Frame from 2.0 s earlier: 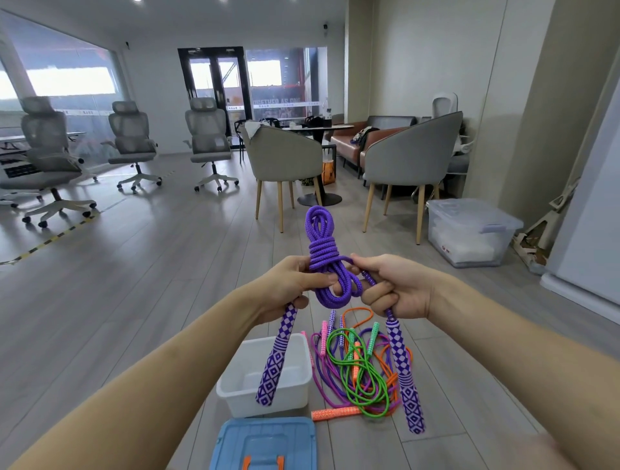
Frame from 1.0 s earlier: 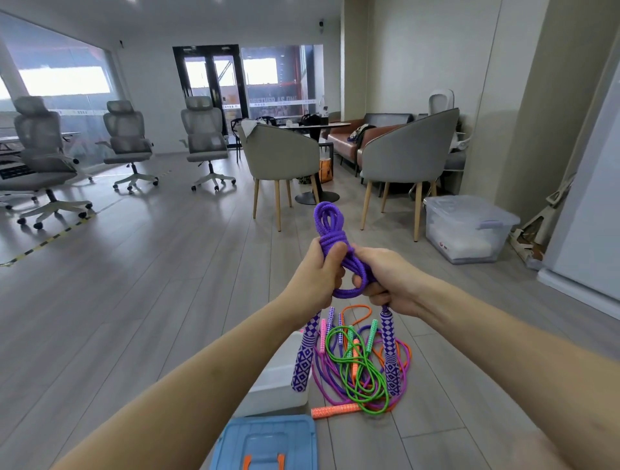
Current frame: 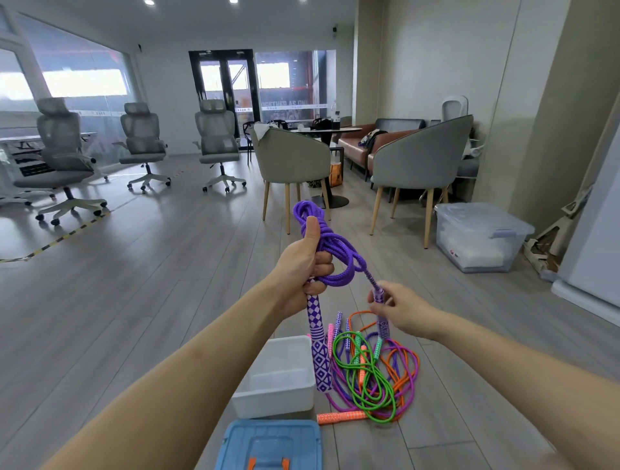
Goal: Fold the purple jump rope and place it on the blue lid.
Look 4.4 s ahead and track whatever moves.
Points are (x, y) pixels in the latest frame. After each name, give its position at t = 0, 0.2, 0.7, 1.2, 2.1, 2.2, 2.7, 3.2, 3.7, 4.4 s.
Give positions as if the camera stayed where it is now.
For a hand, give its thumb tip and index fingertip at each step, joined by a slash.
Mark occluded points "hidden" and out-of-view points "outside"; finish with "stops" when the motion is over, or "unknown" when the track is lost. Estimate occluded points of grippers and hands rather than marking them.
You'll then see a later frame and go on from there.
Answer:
purple jump rope: (326, 244) (321, 245) (323, 248) (331, 247) (328, 244) (328, 245) (319, 231) (335, 248) (338, 249) (348, 247)
left hand: (316, 216)/(328, 247) (326, 230)/(331, 245) (331, 236)/(330, 245) (343, 240)/(342, 252) (346, 247)/(346, 252) (346, 247)/(349, 256) (327, 218)/(327, 235) (345, 234)/(346, 248) (347, 236)/(348, 254) (351, 231)/(362, 247)
right hand: (370, 305)/(371, 303) (380, 271)/(382, 270) (347, 255)/(350, 260) (346, 275)/(348, 271) (345, 270)/(346, 259) (345, 272)/(348, 260) (377, 267)/(376, 284) (391, 230)/(378, 248) (394, 243)/(385, 257) (362, 244)/(341, 255)

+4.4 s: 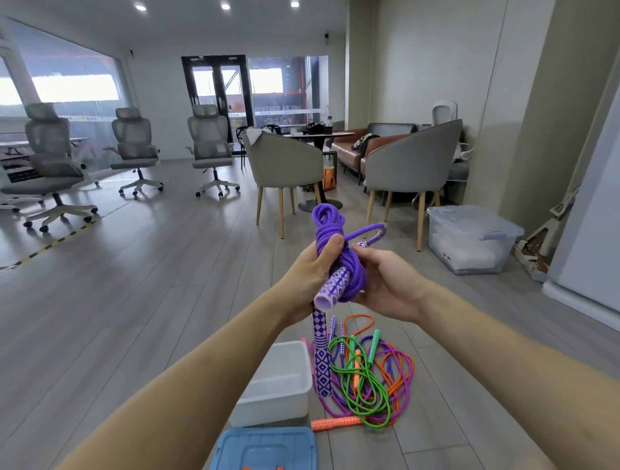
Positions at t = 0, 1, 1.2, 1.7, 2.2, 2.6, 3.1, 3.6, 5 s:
purple jump rope: (337, 252) (303, 247) (288, 238) (330, 279) (348, 290) (338, 301) (346, 299) (333, 314) outside
left hand: (340, 236)/(351, 252) (312, 236)/(307, 236) (300, 227)/(298, 233) (349, 271)/(345, 264) (349, 272)/(357, 276) (349, 280)/(354, 281) (355, 280)/(356, 289) (338, 290)/(345, 293) outside
right hand: (351, 248)/(331, 260) (307, 338)/(306, 329) (320, 341)/(312, 330) (344, 237)/(326, 252) (357, 242)/(350, 254) (340, 257)/(340, 274) (356, 250)/(356, 266) (325, 248)/(331, 267) (221, 466)/(226, 460)

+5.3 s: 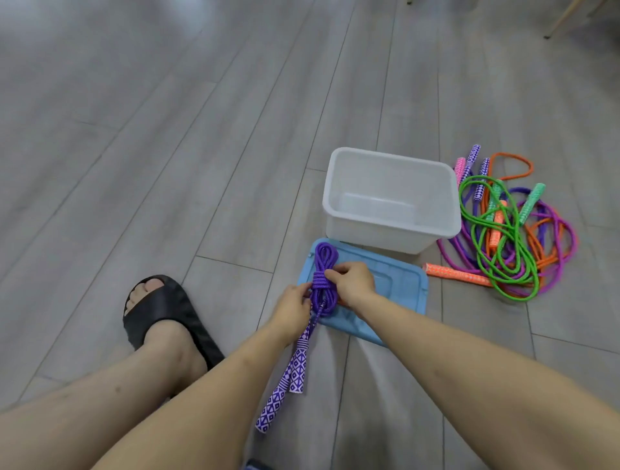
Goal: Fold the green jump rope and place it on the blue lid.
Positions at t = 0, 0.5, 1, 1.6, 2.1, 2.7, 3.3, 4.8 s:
purple jump rope: (323, 286) (330, 273) stops
green jump rope: (499, 237) (499, 237) (499, 237) (499, 237) (492, 239) (577, 238) outside outside
left hand: (303, 302)/(314, 291) (365, 274)/(369, 266) (462, 261)/(462, 258) (460, 251)/(463, 250) (452, 246)/(455, 245) (540, 227)/(538, 224) unknown
right hand: (325, 273)/(325, 277) (433, 286)/(423, 278) (513, 265)/(505, 260) (530, 229)/(524, 230) (514, 215)/(519, 226) outside unknown

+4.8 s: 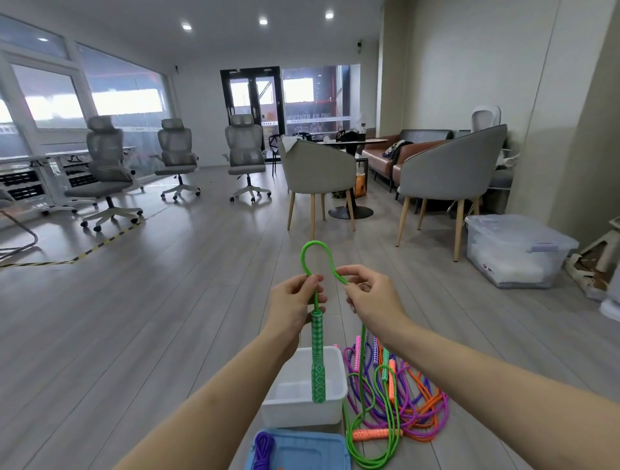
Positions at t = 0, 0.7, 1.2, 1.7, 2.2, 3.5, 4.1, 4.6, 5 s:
green jump rope: (354, 325) (332, 318) (309, 310) (322, 317) (324, 332) (338, 296) (317, 288) (299, 280) (323, 297)
left hand: (315, 279)/(324, 278) (305, 279)/(316, 281) (280, 267)/(288, 271) (332, 290)/(339, 304) (336, 316)/(346, 331) (340, 281)/(350, 292) (313, 271)/(324, 279) (296, 250)/(304, 259) (326, 273)/(335, 285)
right hand: (347, 284)/(335, 271) (320, 302)/(317, 296) (356, 316)/(352, 326) (329, 309)/(330, 304) (334, 327)/(347, 303) (347, 278)/(351, 273) (342, 298)/(339, 297) (370, 305)/(373, 315) (349, 291)/(348, 297)

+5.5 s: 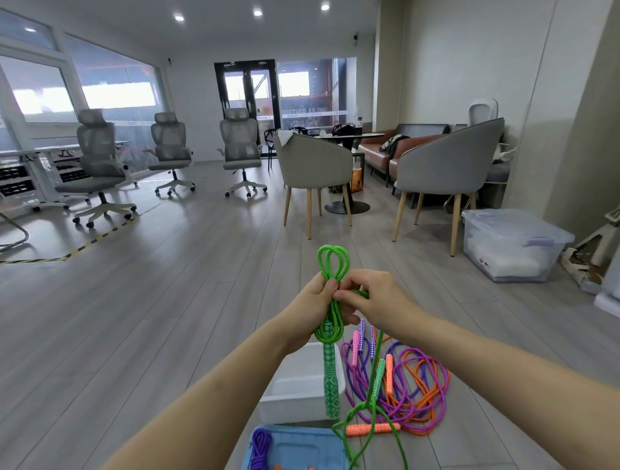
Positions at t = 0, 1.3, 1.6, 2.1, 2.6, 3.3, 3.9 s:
green jump rope: (331, 298) (327, 292) (327, 292) (324, 290) (328, 290) (278, 268) (294, 293)
left hand: (338, 279)/(350, 286) (333, 272)/(347, 274) (334, 274)/(348, 278) (325, 273)/(336, 283) (330, 270)/(342, 275) (268, 237)/(280, 244) (304, 267)/(310, 285)
right hand: (336, 291)/(343, 297) (346, 280)/(347, 275) (344, 287)/(332, 274) (339, 290)/(335, 286) (347, 287)/(331, 286) (333, 314)/(320, 325) (345, 299)/(347, 308)

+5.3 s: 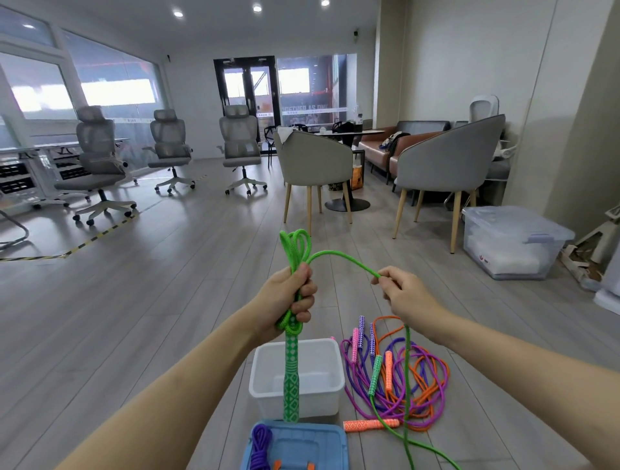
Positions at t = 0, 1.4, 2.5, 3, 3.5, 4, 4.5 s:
green jump rope: (294, 286) (268, 263) (305, 306) (300, 296) (303, 288) (235, 256) (298, 288)
left hand: (308, 263)/(308, 277) (277, 239)/(280, 253) (329, 307)/(318, 314) (314, 282)/(314, 291) (316, 269)/(315, 288) (236, 227)/(241, 243) (313, 270)/(314, 280)
right hand: (382, 277)/(372, 285) (342, 309)/(342, 322) (364, 274)/(377, 282) (358, 273)/(346, 269) (323, 294)/(313, 289) (321, 325)/(324, 341) (324, 289)/(323, 291)

